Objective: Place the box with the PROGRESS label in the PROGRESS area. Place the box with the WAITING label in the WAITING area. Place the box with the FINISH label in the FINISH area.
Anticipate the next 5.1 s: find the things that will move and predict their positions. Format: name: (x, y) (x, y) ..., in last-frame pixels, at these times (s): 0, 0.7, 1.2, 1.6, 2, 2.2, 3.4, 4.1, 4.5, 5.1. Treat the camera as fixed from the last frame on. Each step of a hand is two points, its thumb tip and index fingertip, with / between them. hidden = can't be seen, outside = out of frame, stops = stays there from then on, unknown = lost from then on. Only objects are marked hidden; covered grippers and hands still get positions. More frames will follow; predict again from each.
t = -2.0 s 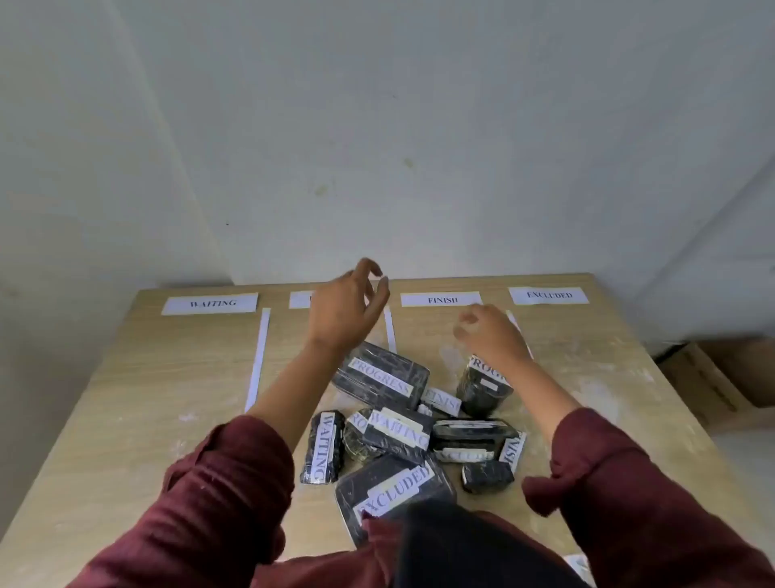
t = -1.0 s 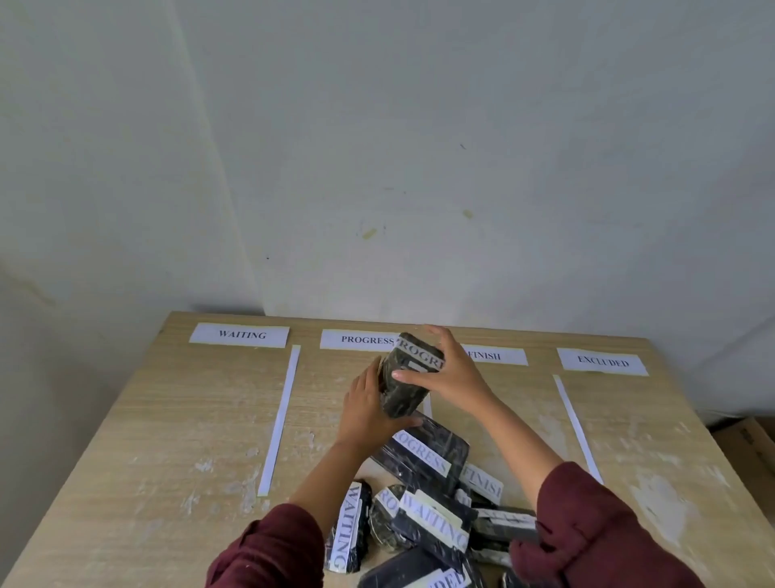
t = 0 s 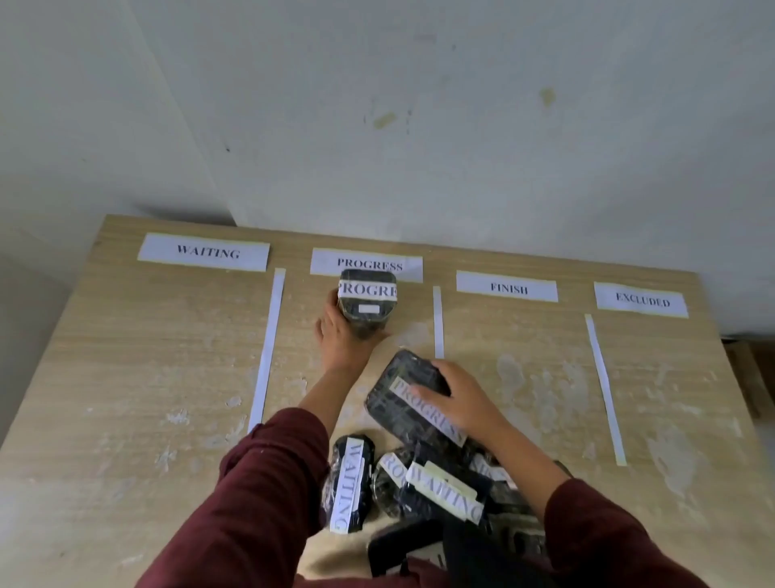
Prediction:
large flat black PROGRESS box: (420, 406) (417, 406) (373, 379) stops
oblong black WAITING box: (349, 484) (349, 484) (349, 484) (349, 484) (347, 478) (343, 485) (186, 315) (178, 290) stops
flat black WAITING packet: (444, 490) (444, 490) (444, 490) (453, 511) hidden hidden hidden hidden (463, 528) (463, 528)
left hand: (389, 331)/(332, 292) (382, 388)/(377, 376) (377, 390)/(342, 346) (351, 396)/(334, 363) (279, 461)/(279, 439) (274, 477)/(281, 472) (225, 314)/(142, 301) (204, 291)/(133, 285) (348, 398)/(360, 391) (426, 444)/(439, 443)
right hand: (410, 385)/(421, 363) (419, 405)/(425, 368) (418, 410)/(427, 381) (423, 482)/(423, 472) (329, 509)/(365, 437) (325, 516)/(344, 441) (243, 413)/(256, 326) (249, 392)/(238, 355) (479, 419)/(468, 415) (506, 452)/(519, 441)

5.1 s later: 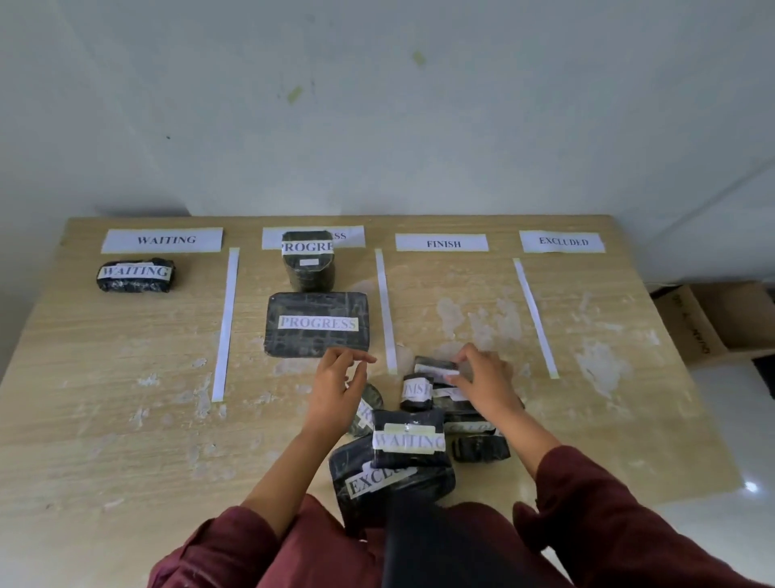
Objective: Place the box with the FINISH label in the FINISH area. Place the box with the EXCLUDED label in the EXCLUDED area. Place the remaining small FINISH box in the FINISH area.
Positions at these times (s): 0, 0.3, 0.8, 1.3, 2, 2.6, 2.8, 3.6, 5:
small pale FINISH box: (437, 369) (483, 325) (456, 268) stops
medium flat black EXCLUDED box: (458, 398) (458, 398) (458, 398) (458, 398) (475, 389) (570, 338) (609, 315) (586, 272) (580, 272)
slim white FINISH box: (508, 423) (508, 423) (508, 423) (508, 423) (508, 423) (508, 423) (508, 423) (508, 423) (513, 367)
left hand: (364, 361)/(376, 361) (423, 337)/(418, 324) (459, 328)/(414, 292) (451, 337)/(414, 294) (425, 336)/(414, 325) (531, 328)/(520, 326) (547, 320)/(518, 293) (549, 324)/(513, 281) (493, 348)/(492, 347)
right hand: (445, 373)/(457, 363) (491, 320)/(497, 319) (467, 266)/(474, 268) (447, 275)/(459, 257) (489, 385)/(512, 394) (595, 342)/(589, 344) (638, 321)/(639, 326) (565, 282)/(580, 269) (512, 370)/(526, 342)

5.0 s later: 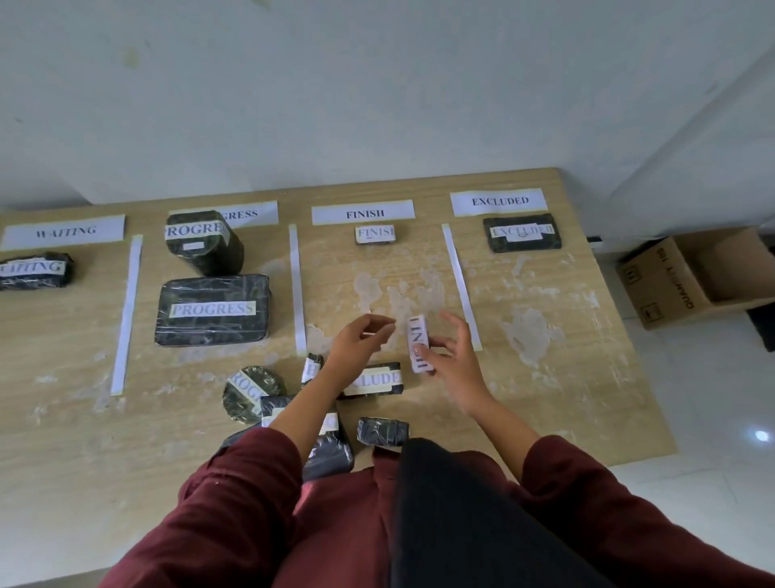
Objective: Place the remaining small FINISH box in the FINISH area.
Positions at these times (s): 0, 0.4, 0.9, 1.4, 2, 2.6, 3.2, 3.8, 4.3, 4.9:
slim white FINISH box: (419, 343) (322, 332) (139, 359) (48, 352) (334, 270) (381, 266) (380, 258) stops
small squarish black FINISH box: (312, 369) (312, 369) (312, 369) (312, 369) (312, 369) (312, 369) (312, 369) (309, 345) (278, 343) (383, 299)
left hand: (391, 325)/(394, 323) (302, 323)/(307, 317) (134, 361)/(123, 360) (36, 351)/(23, 351) (268, 284)/(264, 266) (341, 326)/(340, 288) (306, 317)/(316, 301) (261, 346)/(265, 334) (259, 350)/(258, 337) (338, 347)/(328, 302)
right hand: (414, 346)/(434, 315) (339, 317)/(334, 307) (179, 356)/(172, 350) (146, 362)/(131, 365) (327, 268)/(333, 267) (361, 281)/(371, 261) (348, 294)/(355, 289) (314, 344)/(312, 331) (280, 343)/(283, 325) (385, 295)/(404, 289)

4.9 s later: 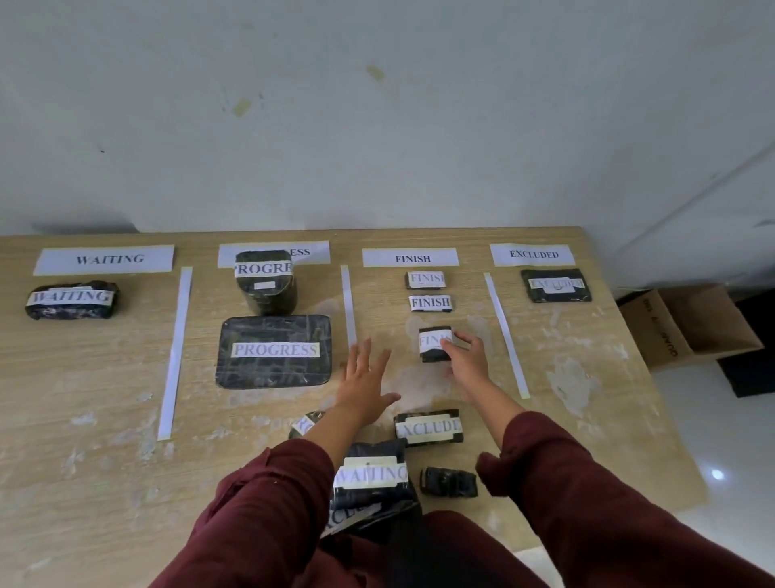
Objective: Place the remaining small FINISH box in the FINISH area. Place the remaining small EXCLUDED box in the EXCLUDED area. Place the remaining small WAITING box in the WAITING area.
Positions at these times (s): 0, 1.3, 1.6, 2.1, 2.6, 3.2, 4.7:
small narrow EXCLUDED box: (429, 427) (434, 432) (460, 408) (545, 346) (573, 323) (578, 314) (578, 314)
small black WAITING box: (448, 483) (448, 483) (448, 483) hidden hidden hidden (390, 385)
left hand: (398, 391)/(386, 345) (379, 391)/(378, 375) (439, 386)/(423, 367) (537, 349)/(519, 340) (567, 336)/(561, 309) (561, 328)/(555, 308) (387, 399)/(375, 366)
right hand: (442, 341)/(456, 335) (439, 448)/(453, 418) (471, 408)/(480, 389) (552, 389)/(580, 364) (549, 396)/(589, 365) (548, 396)/(583, 363) (395, 412)/(402, 362)

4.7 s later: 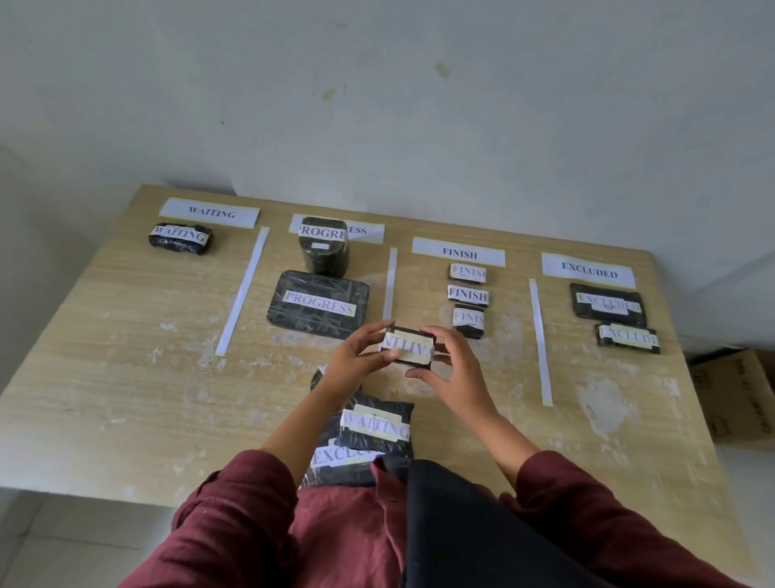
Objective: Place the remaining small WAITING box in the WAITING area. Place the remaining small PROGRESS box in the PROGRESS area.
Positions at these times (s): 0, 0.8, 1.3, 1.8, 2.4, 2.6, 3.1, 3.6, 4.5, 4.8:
small black WAITING box: (407, 347) (354, 335) (259, 322) (171, 300) (158, 260) stops
small round PROGRESS container: (335, 386) (335, 386) (335, 386) (335, 386) (335, 386) (335, 386) (335, 386) (335, 386) (316, 366) (313, 361)
left hand: (400, 354)/(396, 326) (365, 369)/(343, 308) (274, 338)/(240, 308) (194, 306)/(147, 301) (176, 261)/(136, 260) (178, 266)/(133, 259) (215, 335)/(204, 323) (309, 372)/(316, 370) (332, 385)/(295, 346) (330, 379)/(291, 346)
right hand: (406, 371)/(422, 330) (366, 326)/(354, 329) (270, 305)/(265, 298) (228, 330)/(221, 314) (208, 377)/(219, 288) (209, 377)/(219, 288) (291, 342)/(280, 345) (346, 422)/(368, 393) (349, 365)/(373, 337) (331, 326)/(338, 306)

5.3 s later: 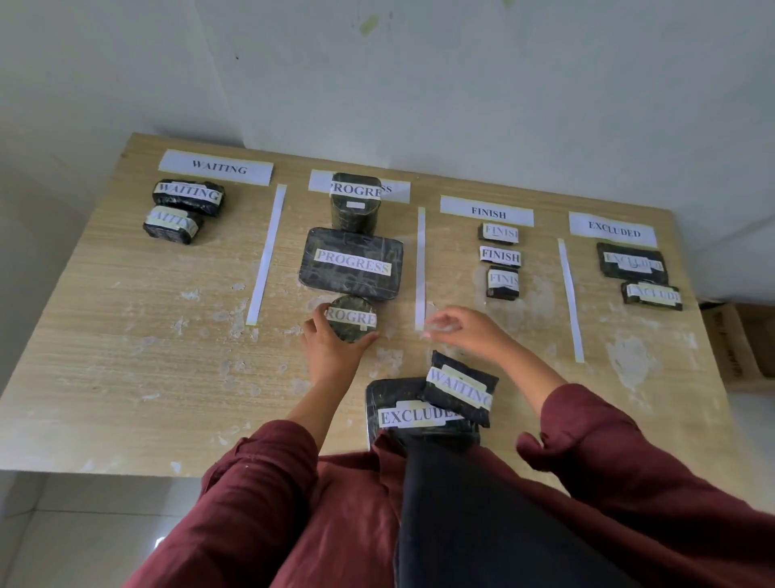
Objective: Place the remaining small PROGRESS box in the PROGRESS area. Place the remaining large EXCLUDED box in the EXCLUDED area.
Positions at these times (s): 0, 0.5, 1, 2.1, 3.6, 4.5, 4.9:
small round PROGRESS container: (351, 319) (350, 317) hidden (350, 320) (360, 322) (356, 318) (368, 321)
flat black WAITING packet: (460, 388) (470, 369) (362, 313) (170, 287) (164, 269) stops
large black EXCLUDED box: (420, 416) (420, 416) (420, 416) hidden (421, 415) (425, 414) (527, 370)
left hand: (379, 332)/(328, 307) (370, 317)/(330, 304) (351, 308)/(344, 305) (205, 298)/(143, 284) (388, 354)/(366, 321) (373, 341)/(373, 329) (514, 355)/(509, 347)
right hand: (423, 336)/(425, 323) (471, 393)/(479, 363) (378, 322)/(381, 299) (258, 356)/(242, 299) (428, 433)/(464, 379) (441, 426)/(468, 374) (579, 348)/(564, 346)

